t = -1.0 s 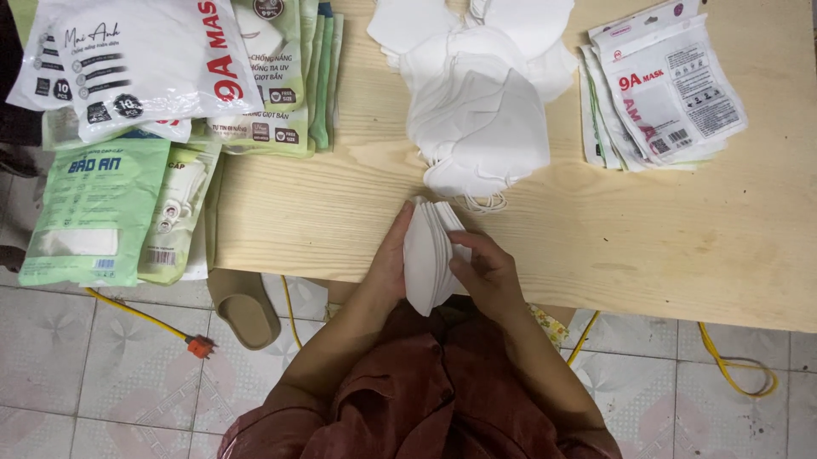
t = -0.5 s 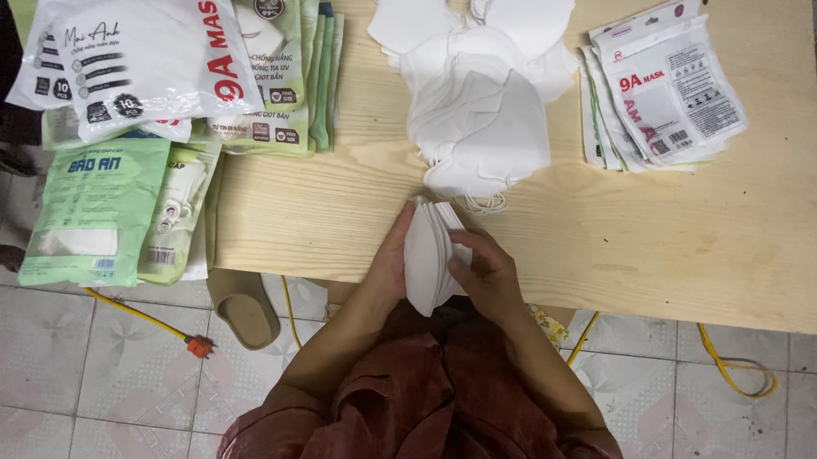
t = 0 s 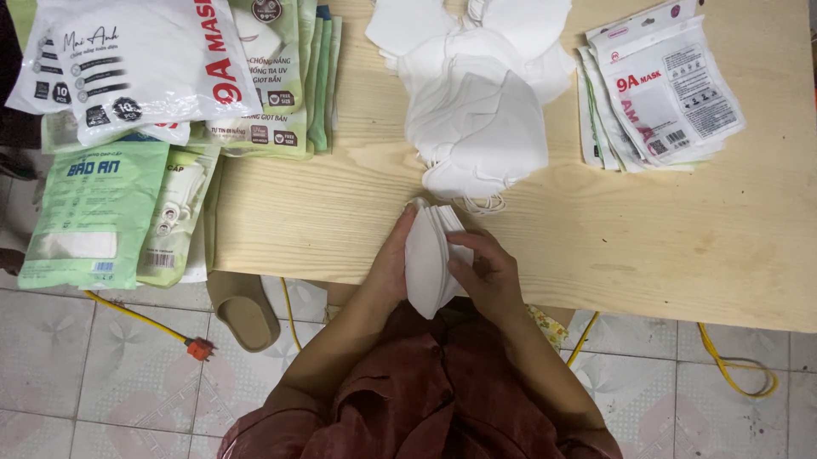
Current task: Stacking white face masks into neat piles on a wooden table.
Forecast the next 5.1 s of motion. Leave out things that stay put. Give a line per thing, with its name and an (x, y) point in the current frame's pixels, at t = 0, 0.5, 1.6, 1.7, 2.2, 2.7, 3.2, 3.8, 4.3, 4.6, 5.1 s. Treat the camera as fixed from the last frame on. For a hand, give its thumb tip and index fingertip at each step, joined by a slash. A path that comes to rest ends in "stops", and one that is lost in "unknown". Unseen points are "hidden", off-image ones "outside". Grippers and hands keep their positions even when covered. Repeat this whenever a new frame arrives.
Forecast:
stack of white face masks: (433, 258) (432, 259) (437, 250) (440, 244) (429, 231) (358, 205) (362, 205) (340, 267) (394, 281) (418, 298) (548, 262)
clear 9A mask pouch with red lettering: (670, 88) (670, 88) (670, 88) (670, 88) (670, 88) (681, 78) (678, 81) (469, 270) (477, 365) (477, 365) (433, 311)
right hand: (451, 258)/(450, 235) (452, 259)/(449, 234) (460, 258)/(466, 225) (472, 252)/(478, 222) (464, 255)/(470, 234) (628, 156)/(643, 133) (651, 146)/(654, 142) (473, 198)/(479, 175) (424, 301)/(417, 287) (448, 308)/(441, 287) (560, 287)/(571, 268)

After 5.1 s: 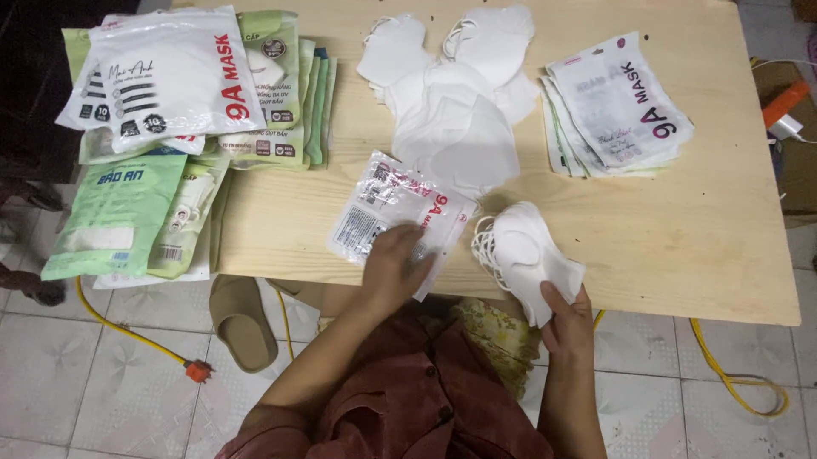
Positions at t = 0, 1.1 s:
stack of white face masks: (530, 260) (453, 269)
clear 9A mask pouch with red lettering: (400, 218) (380, 215)
right hand: (542, 282)/(550, 265) (476, 269)/(466, 247)

